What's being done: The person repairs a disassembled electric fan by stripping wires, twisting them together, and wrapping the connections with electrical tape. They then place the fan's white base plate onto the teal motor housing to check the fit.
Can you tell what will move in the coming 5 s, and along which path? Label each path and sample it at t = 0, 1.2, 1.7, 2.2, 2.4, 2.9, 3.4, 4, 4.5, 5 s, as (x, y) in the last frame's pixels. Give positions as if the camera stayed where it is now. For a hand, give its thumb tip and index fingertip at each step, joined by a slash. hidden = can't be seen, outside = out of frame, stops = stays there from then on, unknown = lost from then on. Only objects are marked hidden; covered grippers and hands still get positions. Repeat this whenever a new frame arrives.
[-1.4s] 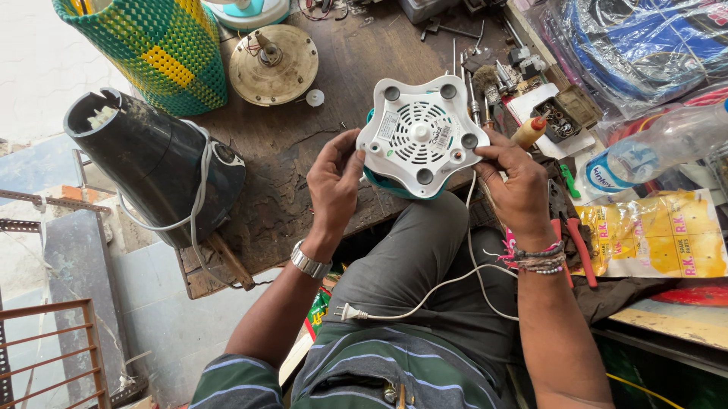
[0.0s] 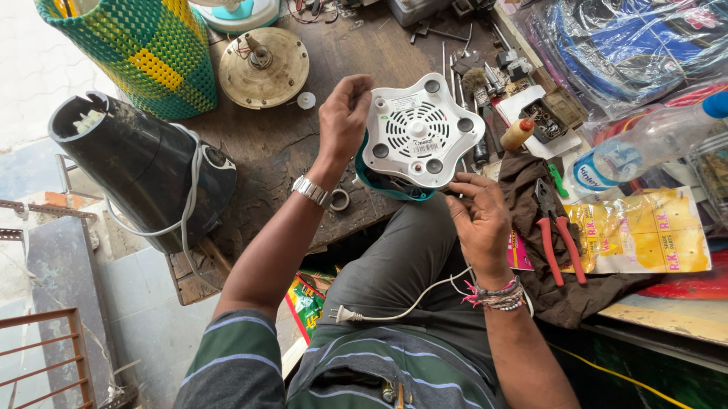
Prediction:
white star-shaped base plate: (419, 131) (418, 133) (403, 138) (404, 125) (406, 130) (415, 136) (414, 139) (414, 136) (426, 126) (416, 138)
left hand: (369, 94)/(369, 81) (377, 168)/(372, 152) (349, 123)/(351, 107) (356, 161)/(348, 136) (359, 168)/(350, 143) (349, 139)/(352, 118) (352, 147)/(353, 126) (349, 112)/(353, 94) (361, 104)/(366, 91) (355, 108)/(361, 94)
right hand: (449, 198)/(452, 186) (427, 193)/(448, 172) (449, 180)/(458, 164) (461, 132)/(456, 124) (461, 135)/(457, 127) (465, 168)/(470, 156) (461, 171)/(464, 156) (445, 196)/(453, 181) (460, 181)/(468, 167) (441, 198)/(445, 185)

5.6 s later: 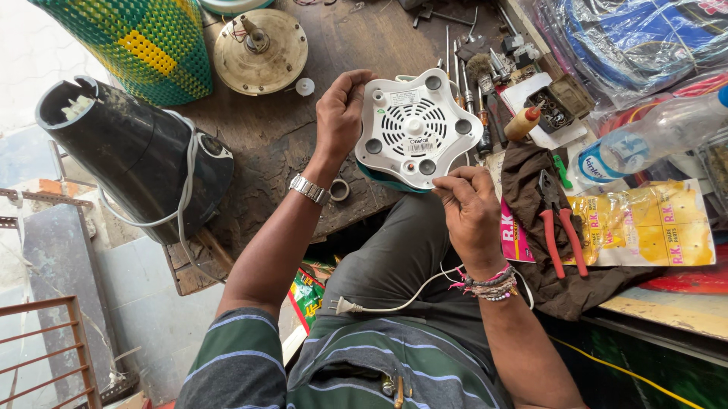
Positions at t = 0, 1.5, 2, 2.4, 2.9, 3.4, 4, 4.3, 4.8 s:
left hand: (362, 86)/(368, 75) (356, 158)/(356, 130) (355, 161)/(354, 136) (357, 160)/(356, 136) (378, 179)/(357, 145) (353, 116)/(350, 93) (362, 165)/(357, 150) (365, 170)/(353, 137) (378, 182)/(365, 158)
right hand: (433, 189)/(437, 180) (463, 147)/(474, 111) (455, 161)/(468, 130) (456, 161)/(464, 128) (462, 134)/(464, 102) (440, 189)/(457, 152) (469, 140)/(467, 127) (462, 152)/(464, 129) (467, 136)/(466, 117)

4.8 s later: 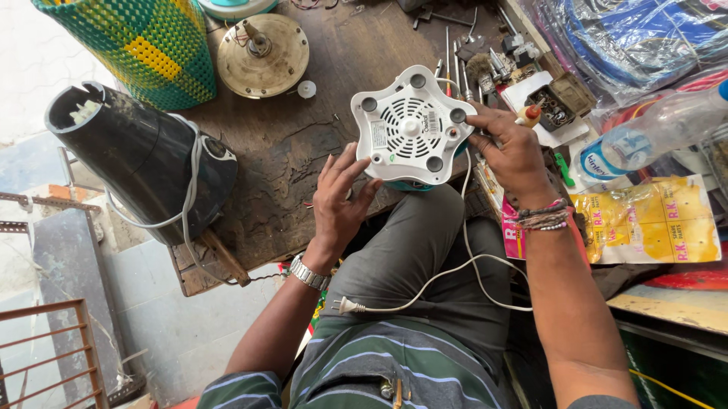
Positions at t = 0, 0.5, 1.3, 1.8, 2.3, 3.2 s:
left hand: (380, 182)/(367, 158) (378, 180)/(362, 154) (365, 170)/(357, 147) (372, 179)/(359, 144) (371, 178)/(361, 145) (354, 151)/(358, 135)
right hand: (469, 135)/(468, 116) (465, 148)/(471, 129) (463, 152)/(468, 139) (465, 152)/(469, 137) (467, 154)/(470, 139) (471, 127)/(468, 112)

